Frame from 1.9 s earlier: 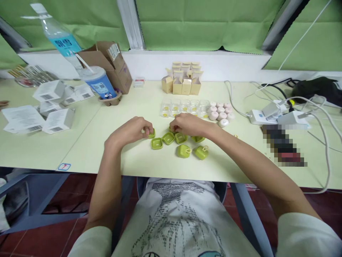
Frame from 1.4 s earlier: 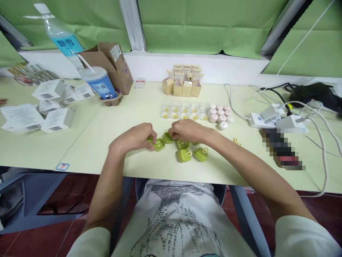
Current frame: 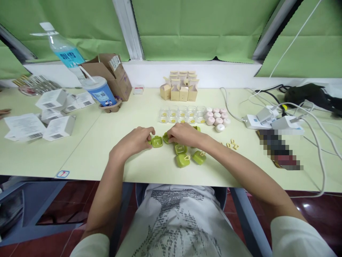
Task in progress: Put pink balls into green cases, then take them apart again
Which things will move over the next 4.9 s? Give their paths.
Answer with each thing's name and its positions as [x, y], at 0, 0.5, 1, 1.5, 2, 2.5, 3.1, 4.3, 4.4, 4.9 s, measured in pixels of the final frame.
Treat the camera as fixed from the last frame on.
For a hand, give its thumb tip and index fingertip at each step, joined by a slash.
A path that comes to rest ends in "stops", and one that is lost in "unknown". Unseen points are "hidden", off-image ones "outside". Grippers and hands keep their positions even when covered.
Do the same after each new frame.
green plastic case: [157, 142] [159, 139] [160, 135] [164, 134] [168, 131] [172, 127] stops
green plastic case: [167, 138] [168, 136] [171, 134] [171, 134] [176, 131] [181, 130] [180, 127] stops
green plastic case: hidden [176, 140] [179, 138] [181, 138] hidden hidden hidden [191, 126] stops
left hand: [150, 145]/[154, 138] [156, 142]/[156, 142] [156, 137]/[154, 141] [161, 136]/[157, 142] [166, 134]/[162, 138] [168, 133]/[170, 124] [164, 130]/[164, 129] [169, 130]/[166, 128] [170, 130]/[167, 126] [169, 130]/[165, 123]
right hand: [172, 139]/[172, 141] [180, 139]/[175, 139] [189, 132]/[183, 129] [185, 136]/[186, 133] [186, 130]/[181, 133] [187, 132]/[185, 133] [186, 129]/[185, 132] [192, 129]/[189, 126] [190, 130]/[190, 126] [187, 126]/[184, 125]

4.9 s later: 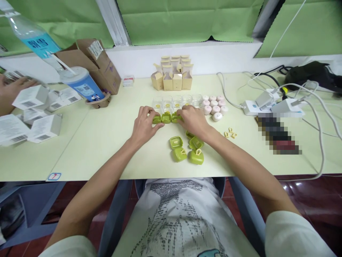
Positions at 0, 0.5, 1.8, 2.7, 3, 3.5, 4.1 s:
green plastic case: hidden [198, 127] [205, 120] [184, 118] [185, 120] [186, 121] [186, 118]
left hand: [163, 123]/[159, 116] [162, 123]/[159, 117] [167, 123]/[160, 115] [192, 134]/[186, 109] [188, 134]/[181, 112] [190, 138]/[185, 115] [190, 132]/[185, 109]
right hand: [181, 118]/[179, 116] [191, 118]/[189, 115] [206, 130]/[203, 121] [190, 131]/[191, 118] [191, 124]/[191, 122] [188, 126]/[194, 120] [194, 120]/[184, 112]

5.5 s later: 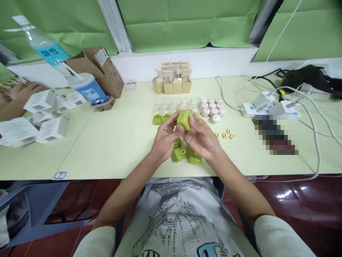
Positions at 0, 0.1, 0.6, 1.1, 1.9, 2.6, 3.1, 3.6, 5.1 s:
green plastic case: [184, 119] [184, 118] [174, 111] [185, 125] [196, 118] [195, 118] [195, 118] hidden [197, 117]
left hand: [185, 126]/[185, 113] [183, 122]/[184, 112] [174, 113]/[174, 107] [194, 132]/[187, 117] [158, 129]/[155, 117] [160, 130]/[156, 119] stops
right hand: [188, 115]/[187, 113] [190, 112]/[186, 114] [209, 122]/[210, 117] [201, 130]/[194, 126] [203, 120]/[200, 124] [193, 120]/[193, 119] [197, 119]/[193, 120] [188, 122]/[185, 124] [201, 119]/[197, 120]

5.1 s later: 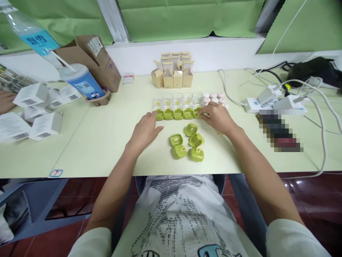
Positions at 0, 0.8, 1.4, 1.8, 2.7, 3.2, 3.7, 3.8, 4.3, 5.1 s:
green plastic case: [176, 140] [177, 129] [181, 132] [173, 126] [159, 124] [159, 124] hidden hidden hidden hidden
green plastic case: [190, 130] [190, 130] [190, 130] [190, 130] [186, 128] [193, 119] [190, 116] [185, 120] [185, 128] [181, 131]
small yellow loop pin: [176, 140] [177, 129] [185, 131] [207, 121] hidden hidden hidden hidden hidden hidden
small yellow loop pin: hidden hidden hidden hidden hidden hidden hidden hidden [190, 127] [205, 129]
left hand: [161, 127]/[157, 114] [179, 135]/[184, 123] [185, 134]/[187, 124] [175, 130]/[178, 122] [154, 129]/[157, 130] [154, 128]/[158, 129] [176, 130]/[178, 108] [186, 131]/[188, 111] [191, 140]/[189, 121] [184, 139]/[185, 125]
right hand: [202, 115]/[197, 115] [186, 126]/[182, 129] [184, 130]/[180, 133] [208, 122]/[207, 121] [188, 129]/[185, 130] [195, 119]/[191, 123] [191, 118]/[189, 118] [188, 120]/[185, 119] [187, 130]/[185, 131] [205, 134]/[208, 133]

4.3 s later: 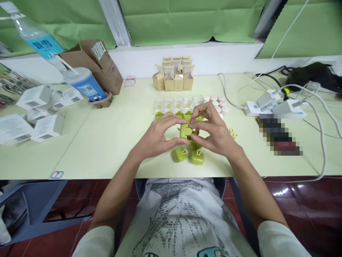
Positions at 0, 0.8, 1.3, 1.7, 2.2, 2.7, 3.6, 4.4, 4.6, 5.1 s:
green plastic case: [186, 131] [182, 134] [178, 127] [176, 127] [177, 126] [177, 126] [181, 115] [187, 114] stops
small yellow loop pin: [192, 131] [206, 132] hidden hidden hidden hidden hidden hidden hidden hidden
left hand: [193, 143]/[191, 125] [185, 142]/[186, 128] [181, 136]/[178, 121] [180, 135]/[177, 120] [180, 135]/[177, 119] [180, 135]/[178, 120] [183, 125]/[182, 108] [182, 120]/[184, 120] [181, 119]/[182, 120] [178, 118]/[178, 119]
right hand: [188, 133]/[186, 134] [207, 137]/[209, 137] [209, 125]/[209, 127] [200, 138]/[203, 137] [195, 124]/[192, 131] [193, 126]/[189, 135] [180, 124]/[178, 120] [184, 126]/[181, 118] [183, 127]/[179, 118] [181, 129]/[177, 117]

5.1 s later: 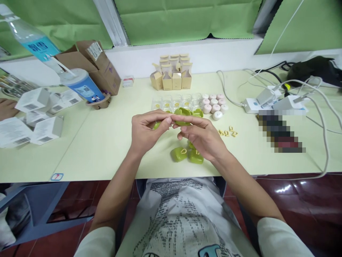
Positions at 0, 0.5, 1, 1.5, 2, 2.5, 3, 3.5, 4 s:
green plastic case: [183, 115] [188, 110] [183, 113] [173, 133] [169, 135] [167, 125] stops
left hand: [174, 118]/[175, 119] [159, 106]/[159, 109] [154, 108]/[153, 114] [155, 125]/[155, 130] [154, 128]/[155, 126] [154, 129]/[157, 131] [156, 128]/[157, 129] [156, 128]/[157, 124] [172, 127]/[175, 128]
right hand: [178, 129]/[173, 117] [181, 125]/[176, 122] [184, 124]/[183, 124] [181, 132]/[179, 138] [171, 137]/[171, 135] [172, 127]/[169, 129] [179, 121]/[173, 120] [182, 117]/[179, 118] [192, 126]/[180, 120]

